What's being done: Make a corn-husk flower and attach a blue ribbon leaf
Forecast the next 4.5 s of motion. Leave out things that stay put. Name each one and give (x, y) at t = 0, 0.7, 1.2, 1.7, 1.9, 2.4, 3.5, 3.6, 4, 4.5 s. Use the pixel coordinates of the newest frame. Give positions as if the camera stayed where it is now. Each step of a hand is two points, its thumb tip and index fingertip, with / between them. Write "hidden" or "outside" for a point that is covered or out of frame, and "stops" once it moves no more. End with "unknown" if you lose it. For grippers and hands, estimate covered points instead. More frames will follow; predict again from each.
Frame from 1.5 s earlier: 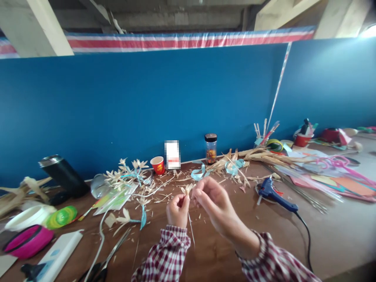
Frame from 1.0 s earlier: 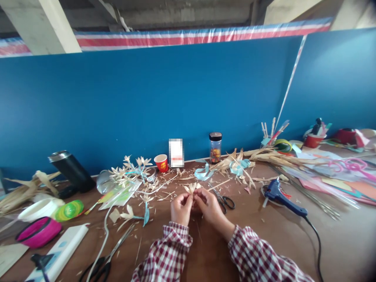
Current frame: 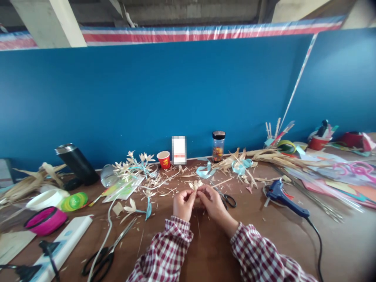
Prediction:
blue hot glue gun: (281, 194) (281, 194) (281, 194) (281, 194) (281, 194) (277, 191) (302, 181) (307, 181) (264, 188) (223, 199)
right hand: (199, 191)/(198, 193) (198, 192)/(199, 193) (199, 191)/(198, 193) (199, 191)/(199, 192) (204, 191)/(202, 190) (271, 205)/(269, 194) (309, 194)/(308, 184) (314, 192)/(309, 187) (268, 199)/(268, 209) (229, 207)/(226, 217)

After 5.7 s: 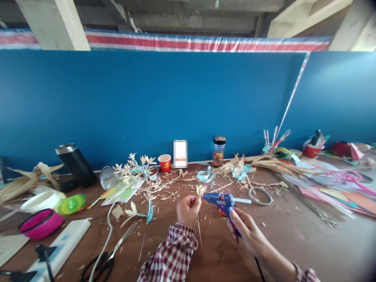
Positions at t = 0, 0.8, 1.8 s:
blue hot glue gun: (226, 203) (223, 202) (268, 194)
right hand: (229, 210)/(227, 221) (228, 209)/(227, 220) (273, 208)/(271, 196)

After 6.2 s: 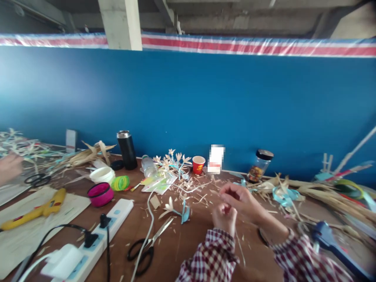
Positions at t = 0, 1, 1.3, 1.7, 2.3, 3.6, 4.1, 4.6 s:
corn-husk flower on a thin stem: hidden (230, 196) (233, 198) (235, 199) (235, 199) (238, 202) stops
left hand: (236, 207)/(236, 211) (232, 204)/(230, 204) (234, 205)/(231, 205) (236, 205)/(232, 207) (236, 206)/(231, 206) (238, 210)/(235, 210) (236, 210)/(233, 209) (238, 211)/(236, 211)
right hand: (222, 195)/(221, 196) (242, 211)/(242, 213) (242, 210)/(240, 208) (242, 210)/(240, 209) (243, 208)/(243, 208) (242, 209)/(242, 212) stops

